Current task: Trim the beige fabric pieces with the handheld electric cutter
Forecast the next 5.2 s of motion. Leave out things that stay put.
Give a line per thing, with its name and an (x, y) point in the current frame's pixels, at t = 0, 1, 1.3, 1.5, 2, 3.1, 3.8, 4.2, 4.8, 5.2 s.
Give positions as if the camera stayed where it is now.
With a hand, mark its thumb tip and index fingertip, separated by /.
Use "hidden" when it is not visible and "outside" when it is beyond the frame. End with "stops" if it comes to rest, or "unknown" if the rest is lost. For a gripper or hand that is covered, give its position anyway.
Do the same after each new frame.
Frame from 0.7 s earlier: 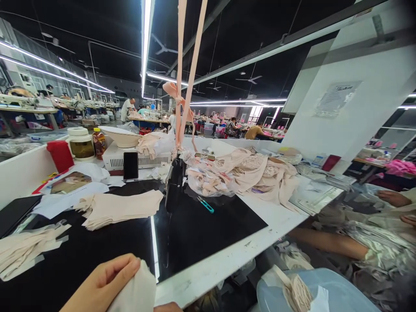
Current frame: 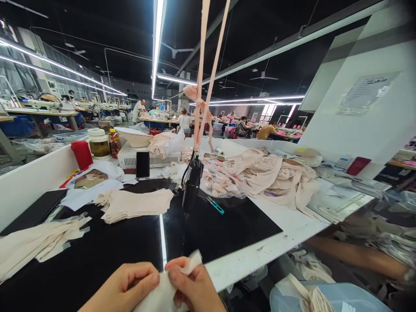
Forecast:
single beige fabric piece: (165, 295) (153, 257) (142, 263) (149, 265) (153, 269) (147, 273) stops
black handheld electric cutter: (192, 184) (192, 184) (192, 184) (192, 184) (194, 182) (188, 190) (189, 189) (187, 189) stops
right hand: (170, 277)/(159, 273) (169, 271)/(164, 265) (189, 268)/(184, 263) (205, 234)/(204, 223) (186, 191)/(195, 183) (183, 199)/(191, 190) (183, 198)/(191, 189) (182, 198)/(190, 189) (180, 200)/(188, 191) (179, 201)/(188, 191)

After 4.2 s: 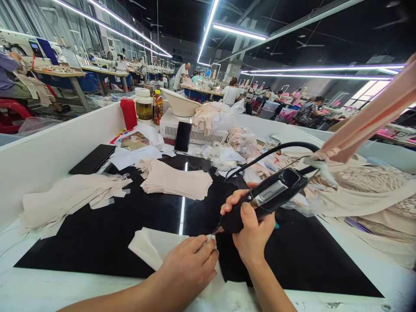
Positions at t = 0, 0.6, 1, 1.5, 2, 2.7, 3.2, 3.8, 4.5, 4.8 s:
single beige fabric piece: (174, 251) (174, 251) (174, 251) (166, 244) (169, 233) stops
black handheld electric cutter: (265, 198) (259, 199) (257, 199) (263, 201) (291, 225) (299, 232) (302, 234) (299, 226) (291, 223) (302, 228)
left hand: (217, 267)/(216, 252) (217, 266)/(217, 251) (215, 263)/(216, 249) (202, 240)/(206, 232) (211, 258)/(218, 259) (222, 250)/(222, 250) (214, 251)/(213, 261) (217, 255)/(220, 260) stops
right hand: (239, 198)/(249, 188) (235, 201)/(245, 188) (232, 200)/(244, 188) (237, 201)/(251, 194) (259, 225)/(273, 211) (264, 232)/(278, 217) (268, 236)/(280, 218) (264, 226)/(279, 213) (259, 221)/(273, 209) (267, 225)/(281, 213)

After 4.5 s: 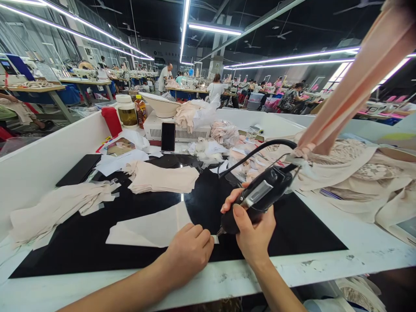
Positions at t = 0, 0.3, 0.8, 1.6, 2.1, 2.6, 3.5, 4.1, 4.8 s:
black handheld electric cutter: (256, 198) (264, 200) (259, 203) (267, 207) (266, 205) (247, 196) (255, 198) (250, 203) (260, 208)
left hand: (209, 240)/(210, 244) (209, 241)/(211, 243) (208, 241)/(211, 244) (198, 239)/(201, 241) stops
right hand: (231, 201)/(243, 189) (238, 203)/(249, 191) (234, 206)/(244, 196) (240, 209)/(250, 196) (240, 207)/(251, 194) (222, 199)/(235, 187) (231, 200)/(243, 188) (226, 207)/(237, 194) (236, 209)/(249, 196)

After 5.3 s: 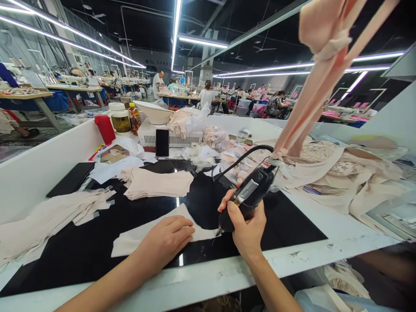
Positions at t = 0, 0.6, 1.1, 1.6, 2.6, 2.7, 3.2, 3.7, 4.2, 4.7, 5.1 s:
single beige fabric piece: (159, 232) (177, 255) (172, 257) (171, 258) (171, 259) stops
black handheld electric cutter: (247, 198) (242, 188) (233, 190) (222, 191) (230, 189) (230, 189) (226, 187) (224, 188) (225, 195) stops
left hand: (192, 236)/(194, 234) (187, 240)/(188, 237) (195, 251)/(202, 225) (194, 253)/(200, 223) (193, 253)/(195, 233) (193, 252)/(193, 233) (193, 253)/(191, 234) (192, 253)/(191, 233) (191, 253)/(195, 231) (190, 255)/(196, 230) (189, 253)/(197, 228)
right hand: (226, 200)/(237, 190) (225, 191)/(230, 188) (216, 193)/(221, 188) (206, 194)/(212, 190) (214, 189)/(220, 187) (213, 190)/(218, 187) (210, 189)/(216, 188) (207, 193)/(213, 190) (207, 201)/(213, 196) (206, 204)/(213, 195) (206, 204)/(213, 194)

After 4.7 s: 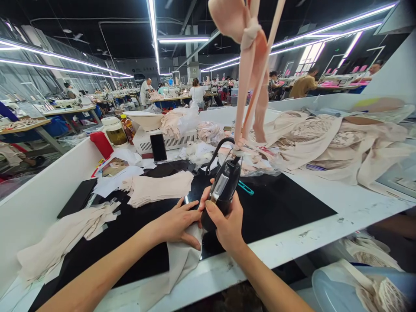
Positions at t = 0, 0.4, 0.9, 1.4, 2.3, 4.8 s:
black handheld electric cutter: (222, 192) (222, 191) (222, 193) (222, 192) (223, 189) (230, 177)
left hand: (201, 252)/(204, 227) (200, 251)/(205, 225) (199, 250)/(203, 238) (201, 252)/(206, 237) (202, 252)/(200, 238) unknown
right hand: (204, 200)/(211, 190) (204, 200)/(211, 189) (203, 201)/(212, 188) (205, 201)/(212, 188) (205, 199)/(211, 189) (211, 189)/(226, 183)

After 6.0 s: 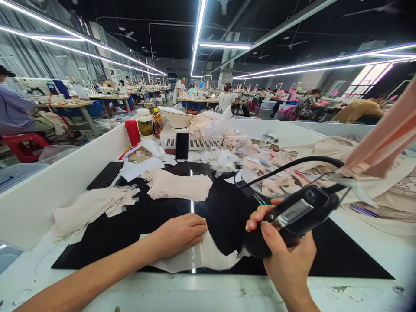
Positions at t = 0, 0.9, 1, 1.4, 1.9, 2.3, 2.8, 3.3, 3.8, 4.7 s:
single beige fabric piece: (194, 253) (192, 257) (193, 257) (192, 257) (192, 256) (191, 255) (189, 255) (188, 255) (188, 254) (185, 242)
black handheld electric cutter: (291, 220) (256, 191) (247, 188) (241, 187) (242, 189) (247, 193) (252, 195) (250, 197) (248, 198) (246, 194)
left hand: (204, 238)/(207, 232) (204, 243)/(209, 234) (204, 243)/(209, 234) (204, 243)/(209, 235) (202, 243)/(209, 236) (202, 242)/(208, 238) (201, 243)/(207, 240) (200, 245)/(206, 241) stops
right hand: (257, 218)/(271, 206) (234, 191)/(245, 183) (227, 188)/(239, 181) (224, 188)/(235, 181) (223, 189)/(234, 182) (226, 193)/(237, 185) (230, 195)/(241, 187) (228, 197)/(239, 189) (226, 197)/(237, 189) (225, 195)/(236, 186)

